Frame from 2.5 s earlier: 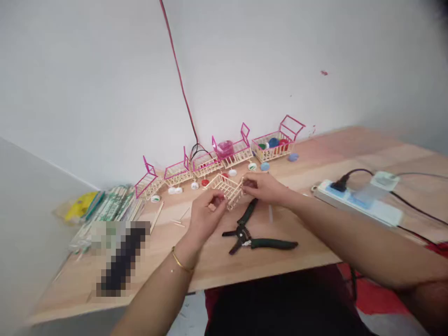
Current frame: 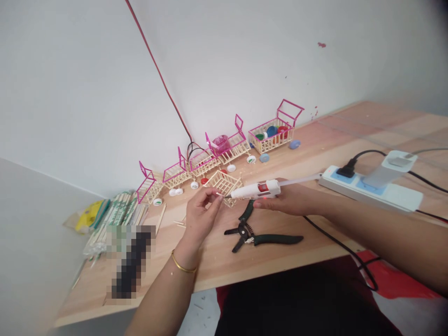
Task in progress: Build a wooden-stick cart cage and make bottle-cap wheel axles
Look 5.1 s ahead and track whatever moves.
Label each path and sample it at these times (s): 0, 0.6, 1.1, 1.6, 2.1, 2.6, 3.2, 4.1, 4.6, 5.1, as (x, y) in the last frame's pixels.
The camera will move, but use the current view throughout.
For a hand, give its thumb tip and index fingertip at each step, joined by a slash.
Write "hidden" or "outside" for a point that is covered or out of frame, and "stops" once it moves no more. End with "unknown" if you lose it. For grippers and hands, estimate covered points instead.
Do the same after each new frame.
white hot glue gun: (258, 190) (258, 190) (260, 190) (265, 186) (273, 170) (273, 175) (272, 179) (272, 168) stops
right hand: (252, 205)/(247, 200) (252, 205)/(250, 201) (254, 205)/(257, 203) (258, 202)/(256, 198) (263, 182)/(274, 182) (275, 182)/(279, 174) (265, 186)/(263, 177) (242, 187)/(242, 188) (244, 190)/(246, 192) (245, 191)/(247, 193)

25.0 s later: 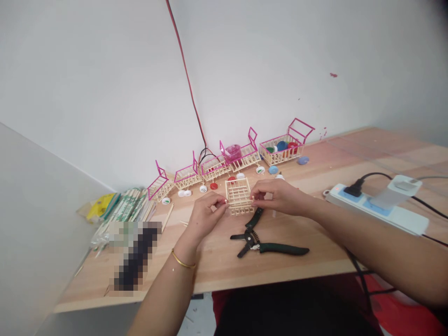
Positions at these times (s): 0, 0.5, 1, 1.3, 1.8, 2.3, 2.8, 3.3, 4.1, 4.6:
unpainted wooden-stick cart cage: (239, 197) (240, 197) (240, 197) (239, 197) (239, 197) (240, 197) (238, 199) (238, 199) (237, 197) (231, 192)
left hand: (226, 203)/(227, 206) (227, 203)/(227, 206) (226, 204)/(227, 207) (227, 204)/(227, 206) (227, 204)/(227, 206) (227, 204)/(226, 206) (229, 211)/(230, 203) (229, 212)/(227, 209) (222, 198)/(218, 192) (228, 199)/(223, 188)
right hand: (252, 204)/(255, 202) (252, 205)/(255, 203) (253, 204)/(254, 202) (252, 205)/(254, 202) (252, 204)/(253, 202) (253, 204)/(253, 203) (252, 204)/(253, 203) (252, 206)/(253, 203) (254, 194)/(259, 197) (254, 192)/(250, 193)

